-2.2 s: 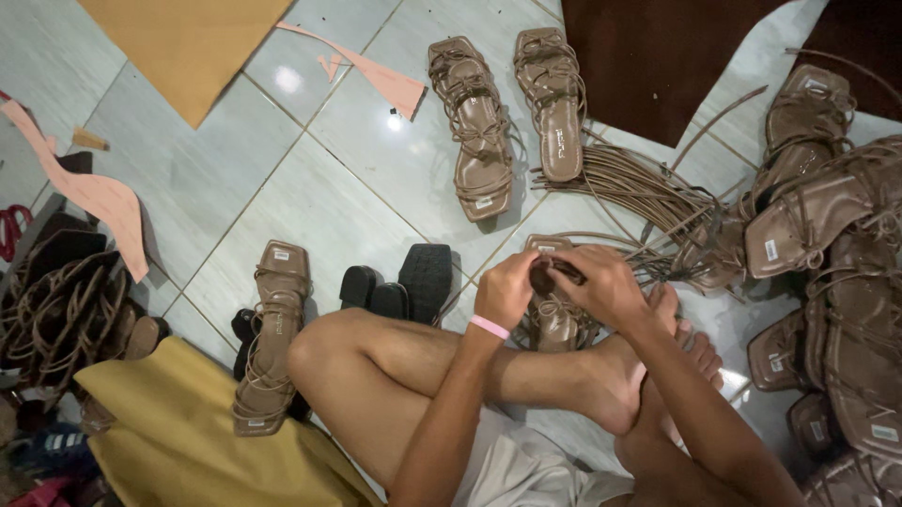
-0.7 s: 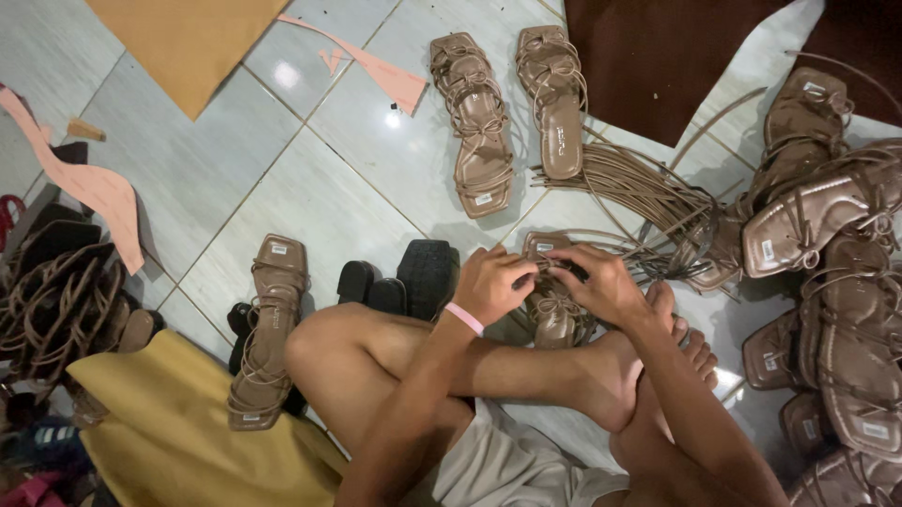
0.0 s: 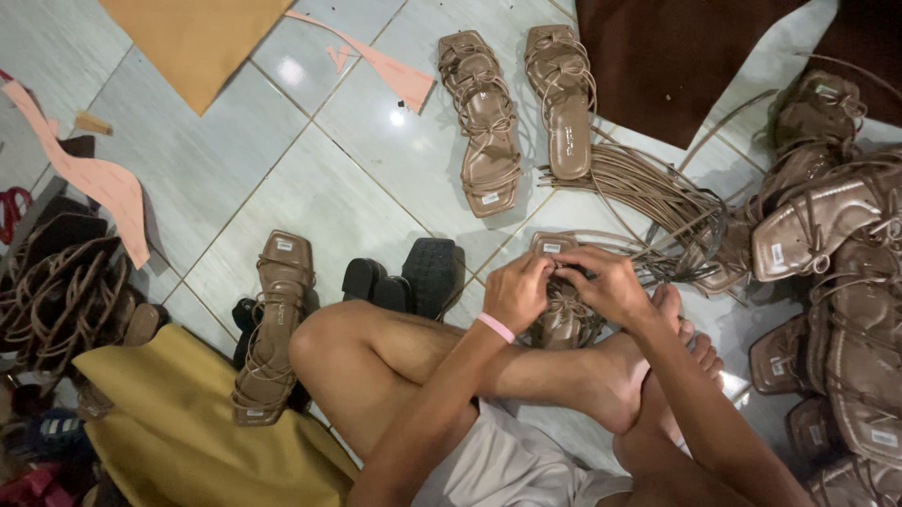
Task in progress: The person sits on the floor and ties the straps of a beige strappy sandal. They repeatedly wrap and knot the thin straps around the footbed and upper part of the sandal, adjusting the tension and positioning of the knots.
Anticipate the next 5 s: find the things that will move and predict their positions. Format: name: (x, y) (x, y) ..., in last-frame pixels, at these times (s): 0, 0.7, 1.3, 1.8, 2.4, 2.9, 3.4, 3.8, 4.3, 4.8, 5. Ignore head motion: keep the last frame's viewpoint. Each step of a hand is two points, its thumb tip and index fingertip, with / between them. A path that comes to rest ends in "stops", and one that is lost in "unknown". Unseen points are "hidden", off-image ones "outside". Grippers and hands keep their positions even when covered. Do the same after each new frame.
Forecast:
left hand: (544, 271)/(548, 268) (542, 269)/(541, 265) (551, 274)/(556, 237) (565, 272)/(555, 253) (564, 270)/(556, 254) (544, 273)/(555, 234) (551, 278)/(555, 249) (560, 277)/(552, 249) (557, 252)/(549, 253) stops
right hand: (562, 272)/(555, 252) (565, 273)/(562, 250) (580, 264)/(569, 247) (578, 264)/(571, 250) (574, 257)/(572, 249) (575, 261)/(570, 245) (572, 252)/(572, 244) (576, 248)/(571, 240) (559, 268)/(565, 249) (556, 271)/(562, 257) (555, 273)/(563, 257)

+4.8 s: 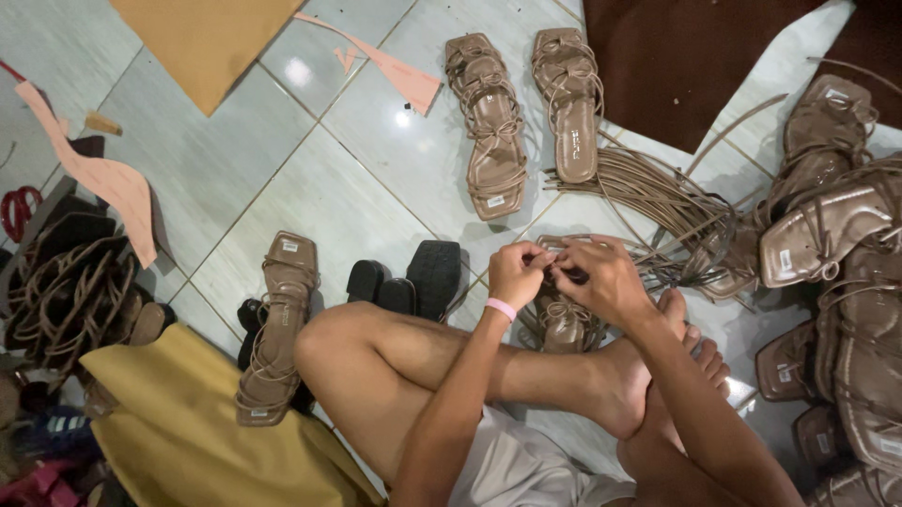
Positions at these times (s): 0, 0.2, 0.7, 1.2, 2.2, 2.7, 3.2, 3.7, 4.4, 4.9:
left hand: (550, 254)/(546, 256) (554, 254)/(546, 252) (557, 252)/(546, 256) (555, 252)/(545, 255) (561, 255)/(551, 257) (557, 250)/(548, 254) (564, 267)/(568, 257) (554, 260)/(548, 243) (549, 247)/(545, 248) (556, 249)/(548, 250)
right hand: (558, 274)/(564, 260) (557, 276)/(565, 260) (557, 272)/(561, 243) (556, 279)/(565, 256) (561, 283)/(573, 279) (567, 284)/(570, 275) (571, 280)/(573, 269) (567, 283)/(576, 274) (554, 269)/(561, 259) (553, 268)/(563, 259)

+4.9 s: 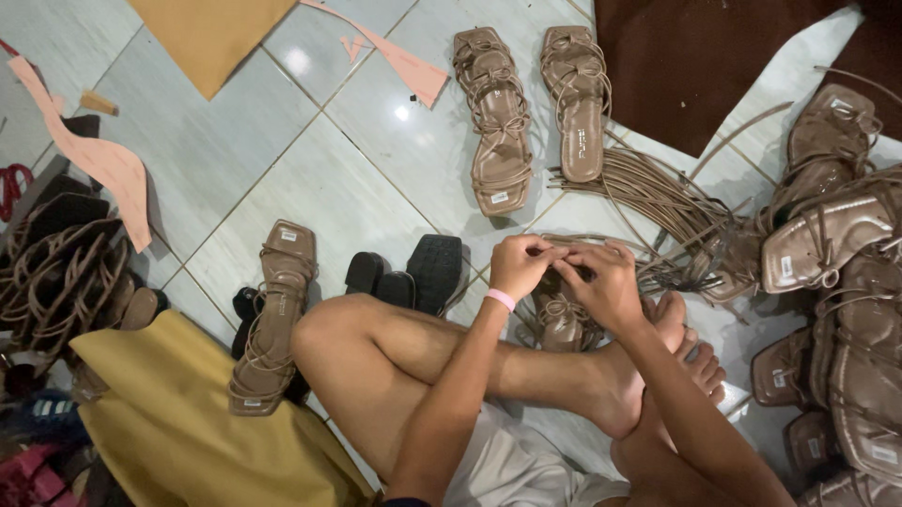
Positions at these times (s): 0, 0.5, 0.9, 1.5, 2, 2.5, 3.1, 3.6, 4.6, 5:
left hand: (562, 249)/(554, 250) (559, 250)/(551, 256) (557, 280)/(553, 254) (560, 283)/(546, 275) (559, 277)/(554, 258) (555, 278)/(550, 260) stops
right hand: (559, 268)/(570, 259) (559, 275)/(567, 264) (589, 266)/(581, 249) (580, 266)/(573, 255) (586, 276)/(587, 263) (584, 269)/(577, 260) (576, 272)/(580, 260) (580, 268)/(578, 260) stops

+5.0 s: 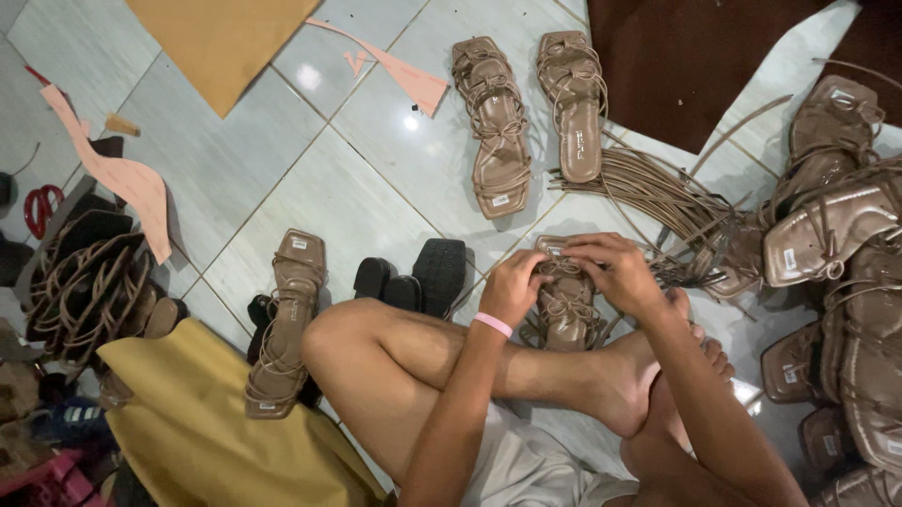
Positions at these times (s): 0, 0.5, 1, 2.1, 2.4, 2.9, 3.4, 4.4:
left hand: (546, 277)/(546, 256) (558, 272)/(555, 256) (559, 273)/(555, 261) (557, 277)/(562, 264) (558, 280)/(562, 267) (539, 282)/(551, 237) (543, 277)/(556, 247) (551, 275)/(547, 241)
right hand: (575, 264)/(566, 248) (578, 257)/(573, 252) (580, 256)/(572, 252) (581, 260)/(574, 254) (580, 259)/(574, 256) (585, 272)/(587, 256) (576, 267)/(580, 262) (574, 270)/(579, 259)

